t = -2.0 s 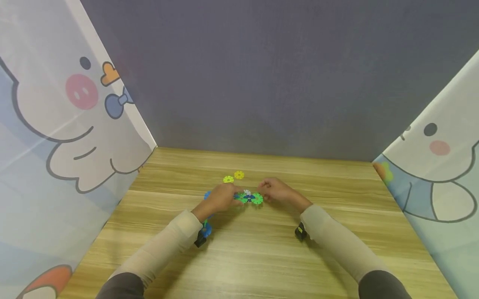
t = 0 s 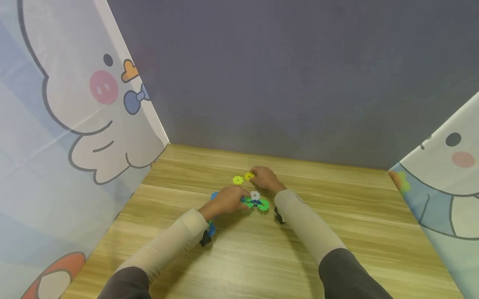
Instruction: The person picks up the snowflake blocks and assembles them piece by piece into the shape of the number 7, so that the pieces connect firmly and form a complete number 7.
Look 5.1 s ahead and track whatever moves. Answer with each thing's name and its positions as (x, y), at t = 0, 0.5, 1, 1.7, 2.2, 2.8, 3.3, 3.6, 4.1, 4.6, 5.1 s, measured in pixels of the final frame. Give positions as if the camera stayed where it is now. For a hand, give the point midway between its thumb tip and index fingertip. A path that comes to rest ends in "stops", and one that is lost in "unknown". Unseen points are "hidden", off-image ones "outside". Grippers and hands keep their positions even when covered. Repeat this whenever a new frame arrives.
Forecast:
golden yellow snowflake block: (249, 176) (252, 176) (258, 177) (264, 184) (271, 192) (276, 197) (275, 197) (274, 196) (271, 197) stops
right hand: (249, 177) (254, 179) (257, 181) (264, 189) (272, 198) (277, 204) (275, 204) (274, 203) (270, 204) stops

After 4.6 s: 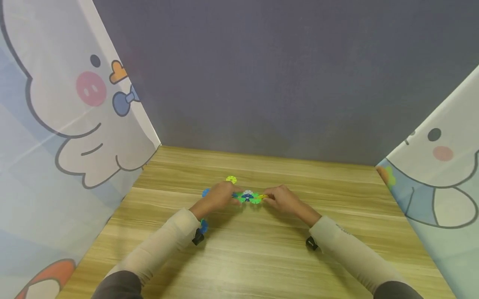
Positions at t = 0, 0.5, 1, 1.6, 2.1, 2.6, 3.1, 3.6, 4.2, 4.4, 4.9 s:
green and blue snowflake block chain: (243, 198) (244, 199) (241, 199) (237, 201) stops
golden yellow snowflake block: (263, 196) (264, 196) (261, 199) (258, 201) (255, 201) (256, 203) (255, 204) (255, 204) (259, 203) stops
neon yellow snowflake block: (231, 179) (231, 179) (231, 179) (231, 179) (231, 179) (231, 179) (230, 180) (232, 179) (242, 176) (244, 178) (251, 181)
left hand: (241, 202) (241, 202) (238, 203) (235, 206) (232, 206) (234, 206) (232, 207) (232, 207) stops
right hand: (262, 203) (263, 203) (264, 200) (253, 186) (241, 181) (232, 181) (229, 180) (232, 182) (242, 177) (244, 178) (251, 181)

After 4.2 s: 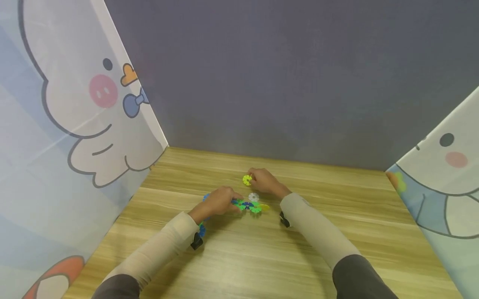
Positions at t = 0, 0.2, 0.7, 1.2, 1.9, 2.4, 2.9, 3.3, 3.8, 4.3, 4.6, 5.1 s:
green and blue snowflake block chain: (243, 205) (244, 205) (243, 205) (244, 203) (245, 201) (245, 201) (246, 199) (246, 199) (247, 199) (244, 195) (244, 194) (248, 195)
golden yellow snowflake block: (264, 207) (265, 207) (264, 206) (265, 204) (266, 201) (267, 202) (267, 200) (266, 199) (267, 198) (265, 197) stops
neon yellow snowflake block: (248, 179) (249, 181) (256, 184) (267, 190) (275, 198) (276, 201) (275, 200) (275, 199) (275, 199) (273, 199) (273, 198) (269, 200)
left hand: (241, 210) (242, 210) (241, 209) (241, 207) (242, 205) (243, 205) (244, 203) (244, 203) (245, 203) (242, 199) (243, 197) (255, 200)
right hand: (248, 180) (250, 181) (257, 184) (269, 188) (278, 198) (278, 204) (277, 202) (276, 202) (276, 202) (274, 203) stops

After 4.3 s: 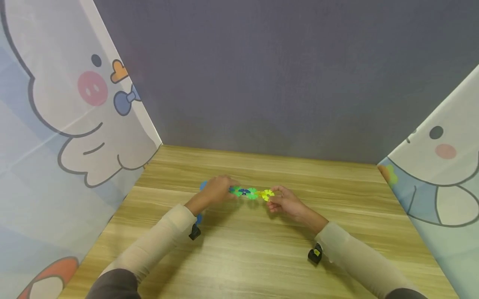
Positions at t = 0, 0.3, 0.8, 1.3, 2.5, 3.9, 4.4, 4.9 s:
golden yellow snowflake block: (260, 194) (260, 193) (258, 193) (256, 198) (251, 201) (249, 200) stops
neon yellow snowflake block: (268, 195) (268, 194) (264, 196) (263, 198) (258, 202) (256, 203) (256, 201) (256, 200)
white snowflake block: (249, 192) (249, 192) (249, 192) (249, 192) (249, 192) (251, 191) (258, 187) (266, 193)
left hand: (238, 195) (239, 193) (250, 196) (251, 201) (246, 204) stops
right hand: (269, 198) (269, 198) (266, 199) (264, 202) (258, 191) (252, 194) (256, 191) (266, 198)

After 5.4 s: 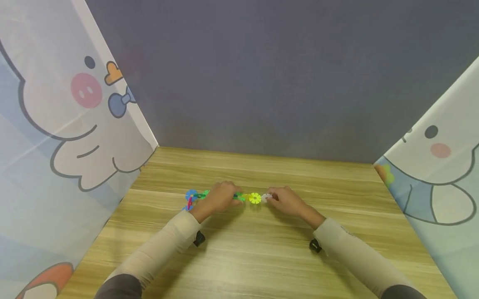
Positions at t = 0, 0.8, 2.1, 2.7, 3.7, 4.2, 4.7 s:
green and blue snowflake block chain: (236, 196) (237, 196) (213, 195) (213, 196) (214, 196) (214, 193) (216, 185)

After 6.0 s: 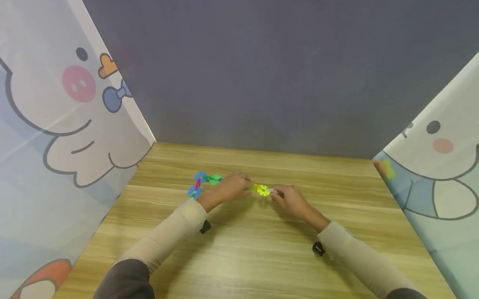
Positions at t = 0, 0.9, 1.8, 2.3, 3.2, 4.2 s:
green and blue snowflake block chain: (218, 179) (245, 174) (254, 176) (254, 179) (262, 193) (266, 197)
golden yellow snowflake block: (256, 188) (268, 182) (276, 187) (271, 195) (261, 215) (265, 221)
neon yellow snowflake block: (263, 190) (276, 186) (283, 192) (275, 201) (260, 224) (264, 228)
white snowflake block: (273, 192) (286, 190) (293, 196) (284, 208) (261, 235) (267, 239)
left hand: (252, 192) (228, 168) (216, 170) (221, 164) (249, 167) (250, 172)
right hand: (270, 198) (283, 195) (291, 202) (282, 214) (259, 241) (262, 245)

